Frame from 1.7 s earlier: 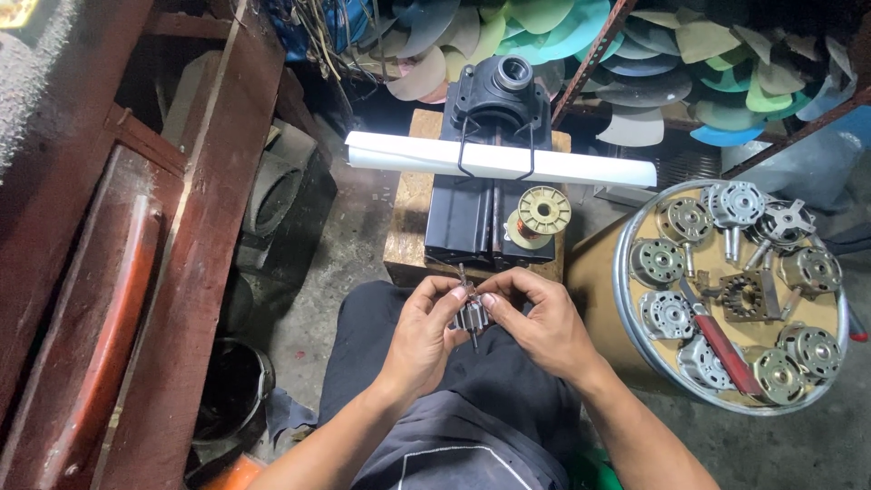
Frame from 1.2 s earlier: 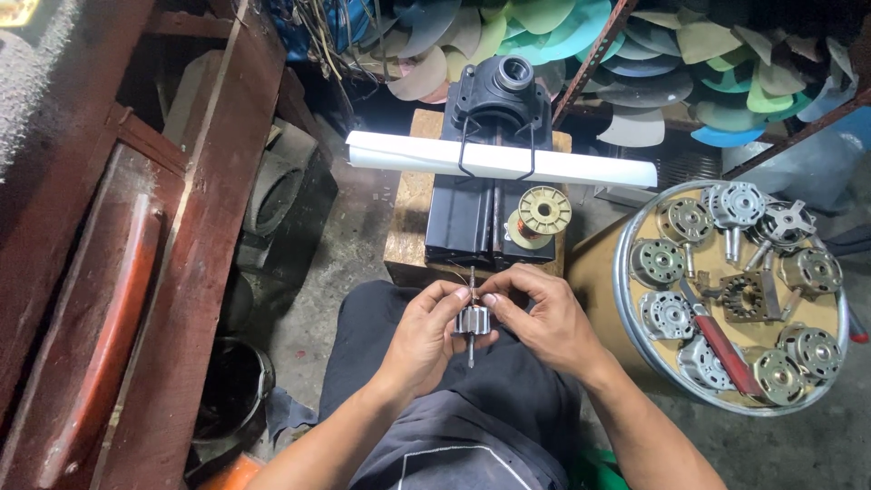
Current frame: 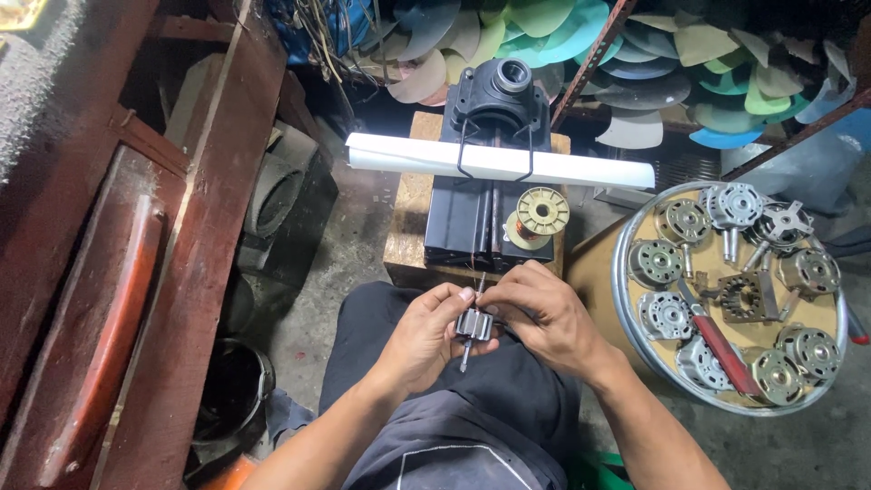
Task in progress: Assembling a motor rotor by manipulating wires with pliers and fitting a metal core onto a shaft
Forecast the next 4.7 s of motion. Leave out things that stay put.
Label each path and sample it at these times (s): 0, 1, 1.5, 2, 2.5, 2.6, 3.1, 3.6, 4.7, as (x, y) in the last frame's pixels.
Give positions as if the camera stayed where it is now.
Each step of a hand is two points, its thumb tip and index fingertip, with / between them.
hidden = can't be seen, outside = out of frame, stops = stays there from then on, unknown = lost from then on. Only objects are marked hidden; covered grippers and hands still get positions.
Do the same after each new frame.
metal motor rotor with shaft and copper wire: (474, 324) (474, 326) (473, 323) (473, 319) (473, 310) (471, 307) (470, 299) (467, 300) (477, 302)
left hand: (474, 290)/(476, 305) (474, 292)/(475, 304) (472, 293)/(473, 302) (470, 285)/(476, 296) (470, 299)/(470, 283) (469, 299)/(468, 284) (466, 304)/(462, 283) (459, 294)/(461, 289) (477, 307)/(472, 282)

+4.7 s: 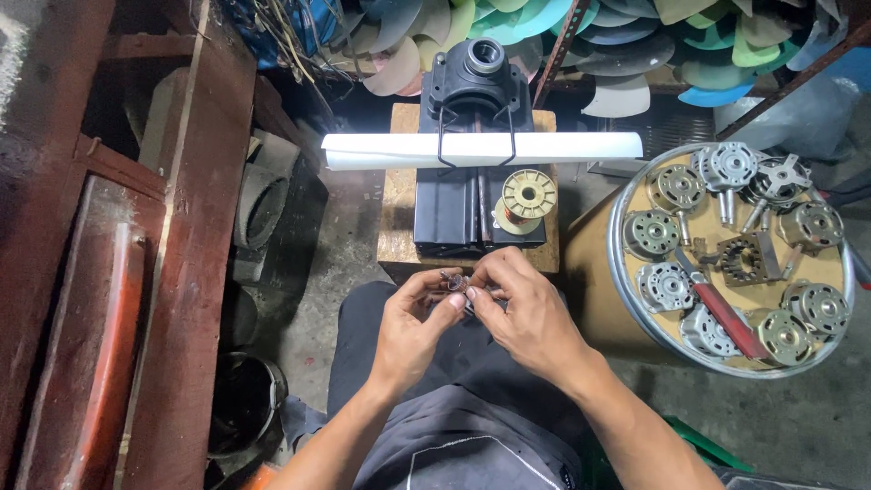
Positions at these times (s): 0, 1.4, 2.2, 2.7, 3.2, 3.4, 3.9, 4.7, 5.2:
metal motor rotor with shaft and copper wire: (464, 295) (468, 290) (475, 299) (478, 298) (477, 299) (477, 299) (480, 309) stops
left hand: (465, 301)/(459, 275) (463, 291)/(460, 273) stops
right hand: (472, 289)/(479, 292) (473, 287)/(478, 291) (484, 284)/(481, 282) (481, 278)/(480, 279) (476, 277)/(474, 280) (476, 281)/(471, 282) (485, 281)/(469, 265) (481, 290)/(465, 256) (485, 292)/(457, 264)

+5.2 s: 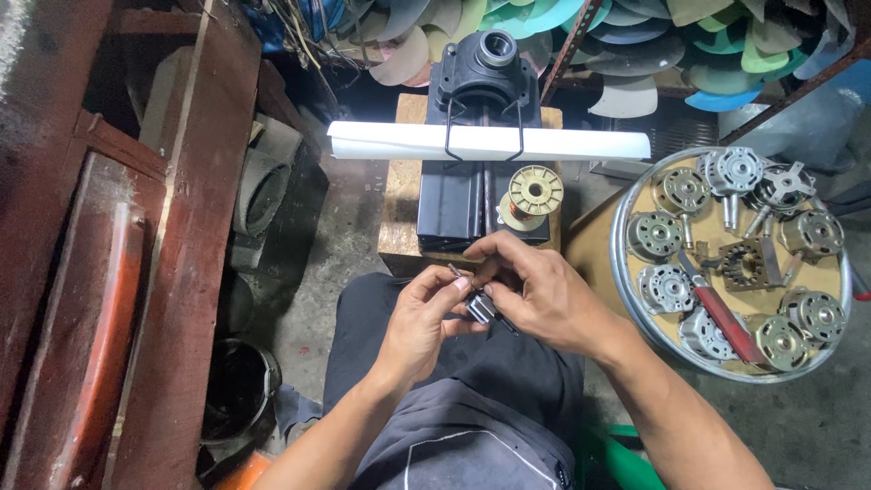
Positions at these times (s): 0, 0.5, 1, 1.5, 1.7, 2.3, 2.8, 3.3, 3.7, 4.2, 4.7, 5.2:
metal motor rotor with shaft and copper wire: (480, 306) (483, 308) (486, 312) (486, 312) (483, 312) (483, 318) (490, 334) (491, 339) (486, 331) (483, 327) (482, 325) (477, 320)
left hand: (468, 280)/(470, 283) (470, 282)/(473, 280) (474, 286)/(480, 282) (471, 283)/(482, 279) (469, 279)/(482, 275) (470, 286)/(487, 283) (487, 301)/(497, 297) (489, 307)/(496, 304) (483, 299)/(491, 300) (473, 296)/(488, 295) (472, 301)/(489, 293) (469, 296)/(485, 287)
right hand: (492, 287)/(464, 258) (502, 290)/(467, 265) (512, 291)/(469, 265) (515, 287)/(481, 265) (514, 286)/(484, 269) (516, 290)/(500, 281) (494, 266)/(478, 255) (449, 270)/(462, 271) (458, 256)/(460, 259) (479, 238)/(479, 239) (492, 233)/(489, 237) (500, 238)/(497, 242)

